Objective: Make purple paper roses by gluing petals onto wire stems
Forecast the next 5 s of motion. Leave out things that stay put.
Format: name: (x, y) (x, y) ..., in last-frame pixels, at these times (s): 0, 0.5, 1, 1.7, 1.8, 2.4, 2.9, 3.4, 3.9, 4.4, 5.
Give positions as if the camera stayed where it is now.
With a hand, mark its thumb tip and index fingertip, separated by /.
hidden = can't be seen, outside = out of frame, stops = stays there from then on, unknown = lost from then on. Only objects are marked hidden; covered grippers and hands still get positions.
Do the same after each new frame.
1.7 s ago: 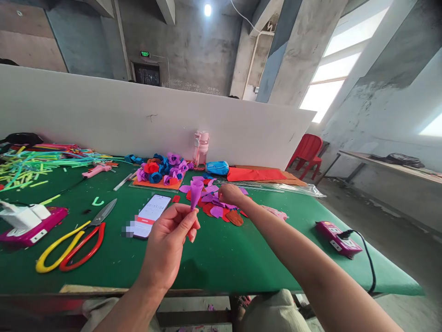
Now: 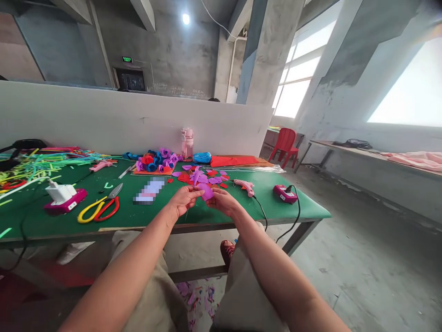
purple paper rose on wire stem: (195, 177) (187, 176) (187, 175) (191, 186) (192, 185) (193, 185) (197, 190) stops
purple paper petal: (207, 193) (200, 189) (199, 187) (192, 201) (192, 200) (194, 201) (196, 205) stops
purple paper petal: hidden (217, 195) (213, 204) stops
pink hot glue gun: (245, 186) (245, 186) (245, 186) (233, 184) (233, 184) (222, 191) (212, 199) stops
left hand: (207, 192)/(200, 191) (200, 188)/(192, 189) (200, 188)/(192, 188) (192, 201)/(188, 199) (192, 201)/(188, 199) (196, 201)/(190, 200) (199, 206)/(194, 205) stops
right hand: (207, 193)/(208, 193) (219, 195)/(218, 197) (249, 190)/(251, 191) (233, 196)/(233, 195) (232, 198)/(231, 196) (222, 201)/(224, 202) (214, 209)/(220, 210) stops

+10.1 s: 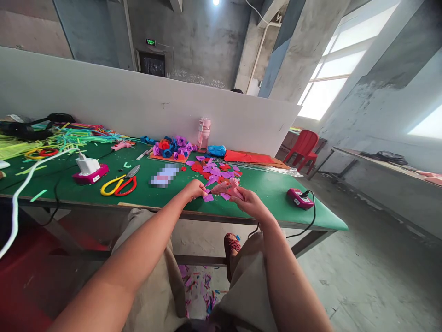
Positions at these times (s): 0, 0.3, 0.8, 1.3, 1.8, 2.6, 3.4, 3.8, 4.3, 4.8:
purple paper rose on wire stem: (211, 181) (212, 181) (212, 180) (215, 175) (216, 177) (213, 165) (220, 169) (222, 170) stops
purple paper petal: (209, 197) (207, 196) (209, 194) (212, 189) (214, 194) (237, 172) (229, 174) (227, 174) hidden hidden
pink hot glue gun: (227, 187) (224, 191) (241, 186) (252, 189) (268, 193) stops
left hand: (210, 196)/(206, 194) (210, 197)/(206, 194) (213, 194)/(206, 192) (214, 187)/(207, 186) (217, 192)/(213, 193) (213, 178)/(210, 180) (219, 183)/(215, 184) (221, 187)/(218, 186) stops
right hand: (230, 197)/(236, 201) (228, 200)/(233, 203) (244, 191)/(242, 192) unknown

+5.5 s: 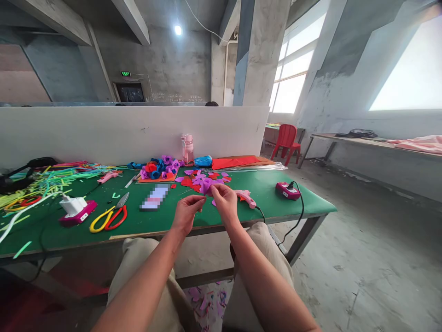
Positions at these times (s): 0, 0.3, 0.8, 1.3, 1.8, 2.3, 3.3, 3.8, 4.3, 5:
right hand: (212, 187)/(209, 191) (212, 187)/(208, 191) (212, 188)/(207, 191) (211, 188)/(207, 192) (212, 187)/(207, 190) (212, 188)/(208, 191) (212, 188)/(208, 192) (212, 188)/(208, 192) (211, 189)/(208, 191) (203, 197)/(203, 192)

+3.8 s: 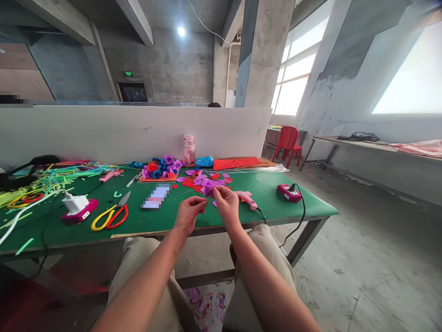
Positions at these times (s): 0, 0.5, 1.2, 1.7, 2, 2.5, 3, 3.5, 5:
left hand: (209, 201)/(207, 202) (209, 201)/(206, 202) (207, 200)/(204, 202) (203, 197)/(203, 195) stops
right hand: (214, 189)/(210, 193) (213, 189)/(210, 191) (205, 197)/(205, 192) (209, 194)/(210, 190) (205, 197)/(206, 194) (202, 199)/(203, 195) stops

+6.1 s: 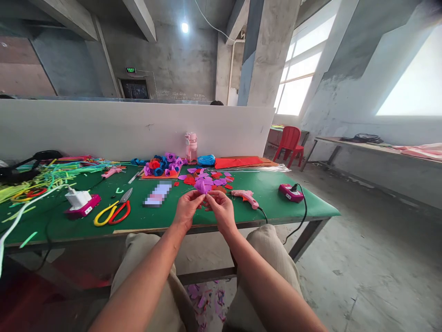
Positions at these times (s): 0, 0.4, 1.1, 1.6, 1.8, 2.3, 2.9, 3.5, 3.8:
purple paper rose on wire stem: (204, 185) (203, 185) (204, 186) (203, 186) (199, 186) (202, 184) (193, 186) stops
pink hot glue gun: (246, 196) (246, 196) (246, 196) (246, 196) (246, 196) (245, 194) (225, 185) (222, 190) (219, 191)
left hand: (207, 195)/(205, 195) (206, 196)/(206, 195) (207, 196)/(205, 196) (206, 195)/(204, 194) (203, 194)/(202, 193) (204, 194)/(203, 194) (198, 191)/(196, 191) stops
right hand: (207, 195)/(207, 195) (208, 195)/(207, 196) (208, 196)/(207, 198) (210, 195)/(207, 198) (222, 189)/(219, 191) (250, 193)/(252, 197) (226, 191)/(226, 194) (222, 201)/(221, 195) (220, 201)/(218, 199)

